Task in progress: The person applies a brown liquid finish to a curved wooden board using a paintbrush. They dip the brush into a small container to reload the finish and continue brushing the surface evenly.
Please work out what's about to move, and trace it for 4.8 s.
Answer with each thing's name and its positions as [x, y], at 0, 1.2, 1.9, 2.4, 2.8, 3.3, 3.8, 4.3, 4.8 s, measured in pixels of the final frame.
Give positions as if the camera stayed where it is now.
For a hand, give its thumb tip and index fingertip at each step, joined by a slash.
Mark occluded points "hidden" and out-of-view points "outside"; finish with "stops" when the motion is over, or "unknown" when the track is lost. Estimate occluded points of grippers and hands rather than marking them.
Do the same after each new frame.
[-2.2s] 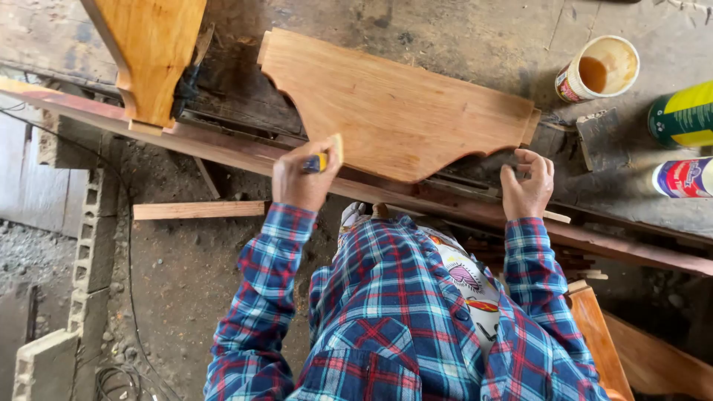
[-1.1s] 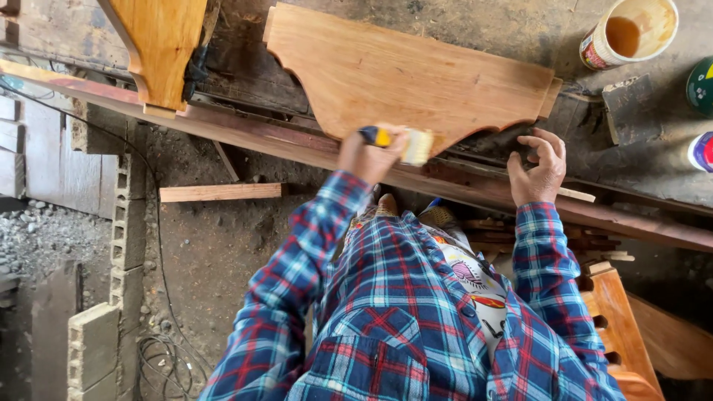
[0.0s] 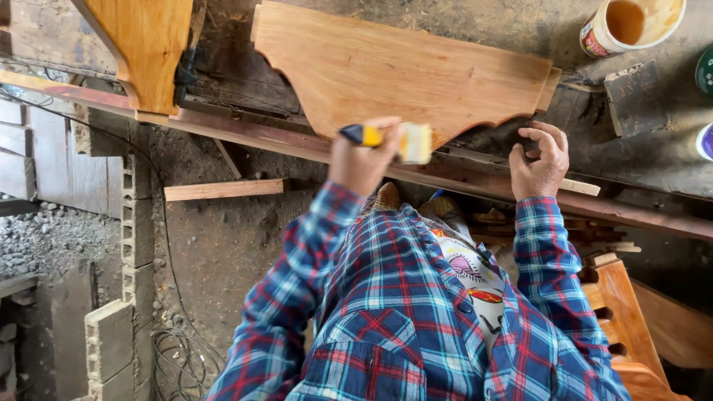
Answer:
paintbrush with yellow and dark blue handle: [387, 139] [383, 142] [382, 143] [417, 167] [326, 136] [425, 158] [288, 110] [432, 140] [304, 121]
left hand: [405, 131]/[403, 124] [400, 136]/[395, 135] [389, 145]/[393, 129] [430, 165]/[422, 170] [332, 129]/[333, 124] [438, 157]/[439, 136] [292, 104]/[293, 96] [447, 140]/[445, 118] [307, 105]/[310, 113]

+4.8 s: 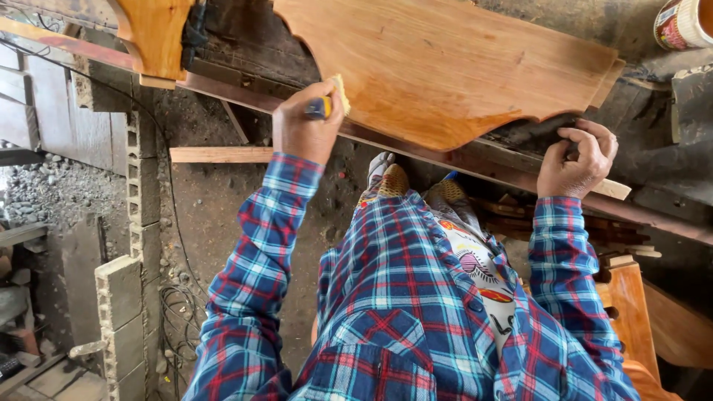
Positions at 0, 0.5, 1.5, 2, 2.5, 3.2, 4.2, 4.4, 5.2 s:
paintbrush with yellow and dark blue handle: [329, 104] [432, 143] [399, 151] [345, 105] [269, 39] [304, 65] [307, 79] [272, 38] [289, 70]
left hand: [333, 85]/[336, 95] [451, 136]/[450, 118] [410, 152]/[412, 136] [351, 106]/[351, 85] [276, 40]/[274, 26] [316, 63]/[318, 60] [316, 79]/[314, 72] [282, 35]/[284, 23] [290, 63]/[298, 64]
right hand: [569, 151]/[561, 135] [570, 149]/[559, 133] [568, 150]/[559, 134] [563, 152]/[556, 134] [492, 141]/[487, 134] [470, 141]/[473, 137] [491, 150]/[492, 143] [497, 153]/[498, 147] [509, 176]/[512, 169]

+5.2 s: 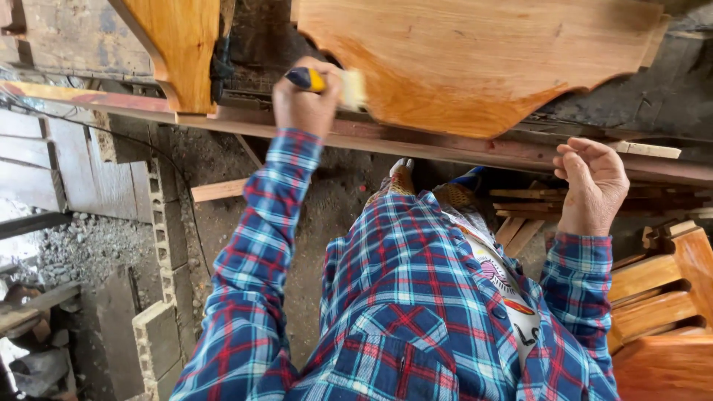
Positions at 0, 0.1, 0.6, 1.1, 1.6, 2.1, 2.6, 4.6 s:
paintbrush with yellow and dark blue handle: [328, 84] [311, 73] [546, 101] [397, 87] [584, 91] [447, 93] [480, 90] [421, 134]
left hand: [328, 76]/[335, 76] [315, 62]/[318, 69] [565, 94]/[570, 93] [403, 75]/[404, 76] [616, 80]/[613, 79] [455, 83]/[454, 81] [493, 85]/[496, 87] [423, 137]/[428, 130]
right hand: [570, 152]/[572, 144] [580, 161]/[581, 152] [612, 185]/[618, 174] [626, 171]/[633, 158] [647, 169]/[654, 156] [630, 143]/[633, 131] [616, 154]/[619, 142] [516, 169]/[516, 161]

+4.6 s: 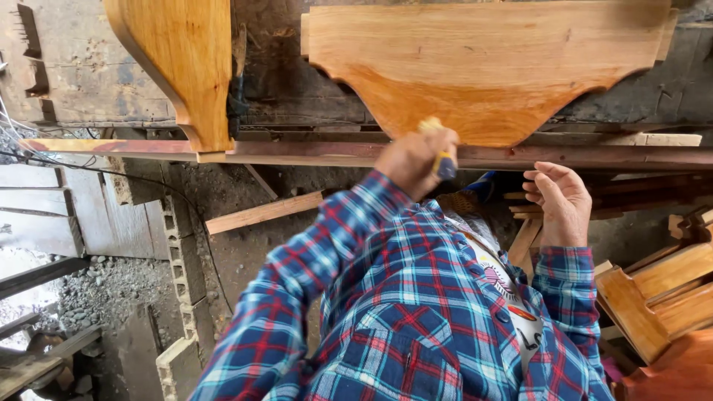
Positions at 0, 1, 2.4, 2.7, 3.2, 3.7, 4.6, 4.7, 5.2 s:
paintbrush with yellow and dark blue handle: [441, 151] [438, 134] [541, 108] [582, 105] [426, 100] outside [626, 80] [648, 82] [319, 65]
left hand: [443, 154]/[448, 147] [447, 123]/[450, 125] [555, 110]/[551, 113] [601, 99]/[593, 95] [435, 85]/[439, 97] outside [645, 68]/[638, 86] [670, 68]/[669, 69] [323, 48]/[327, 57]
right hand: [540, 176]/[538, 168] [549, 177]/[546, 169] [651, 157]/[648, 147] [656, 157]/[649, 150] [652, 153]/[645, 146] [690, 171]/[682, 163] [671, 147]/[664, 140] [666, 149]/[660, 141] [596, 153]/[591, 146]

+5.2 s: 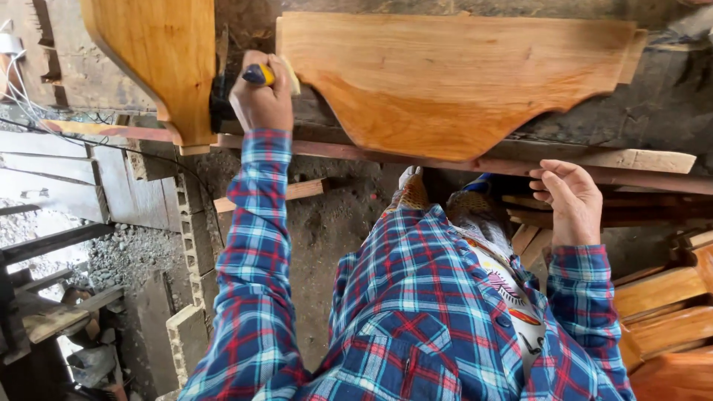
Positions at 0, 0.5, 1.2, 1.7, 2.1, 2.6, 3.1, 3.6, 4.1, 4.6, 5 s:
paintbrush with yellow and dark blue handle: [271, 75] [503, 115] [284, 86] [409, 161] [281, 129] [403, 171] [290, 132] [375, 130] [429, 114] [470, 110] [337, 102]
left hand: [274, 60]/[278, 67] [496, 116]/[505, 92] [300, 80]/[297, 91] [420, 162]/[419, 169] [286, 117]/[290, 121] [410, 167]/[408, 174] [294, 120]/[300, 126] [382, 120]/[383, 121] [447, 113]/[437, 113] [482, 99]/[480, 107] [335, 84]/[339, 96]
right hand: [547, 173]/[545, 165] [512, 190]/[511, 182] [491, 178]/[491, 171] [497, 183]/[497, 175] [497, 184]/[496, 176] [496, 190]/[495, 182] [500, 197]/[499, 190] [499, 202]/[500, 192] [536, 211]/[539, 200] [580, 213]/[582, 203] [647, 152]/[652, 143]

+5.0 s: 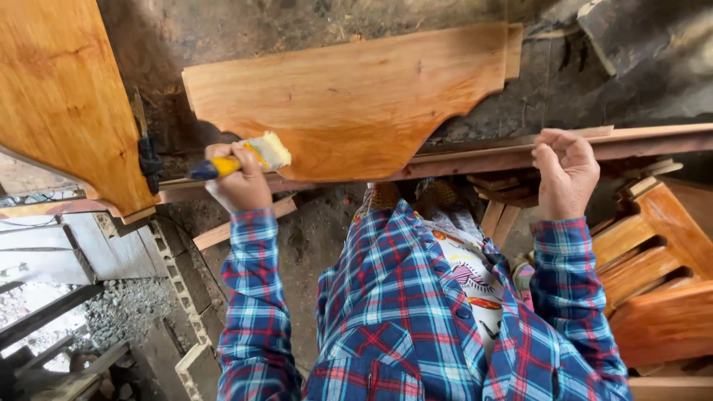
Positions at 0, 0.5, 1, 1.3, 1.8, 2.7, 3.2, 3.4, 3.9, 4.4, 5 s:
paintbrush with yellow and dark blue handle: [242, 160] [372, 125] [330, 161] [307, 169] [288, 167] [312, 234] [340, 251] [350, 257] [364, 262] [377, 277] [423, 267]
white plastic cup of brown finish: hidden outside outside outside [483, 102] [372, 243] [385, 257] [390, 261] [400, 258] [423, 261] [454, 258]
left hand: [234, 145]/[243, 154] [375, 109]/[383, 107] [335, 150]/[331, 135] [296, 161]/[309, 149] [259, 164]/[286, 148] [343, 232]/[346, 223] [366, 251]/[368, 247] [378, 262]/[377, 251] [387, 260]/[383, 260] [404, 271]/[400, 274] [454, 263]/[453, 257]
right hand: [542, 142]/[545, 134] [546, 29]/outside outside outside [451, 117]/[523, 78] [353, 247]/[397, 213] [366, 255]/[410, 230] [366, 257]/[415, 233] [373, 254]/[426, 231] [394, 255]/[448, 231] [422, 255]/[478, 223]

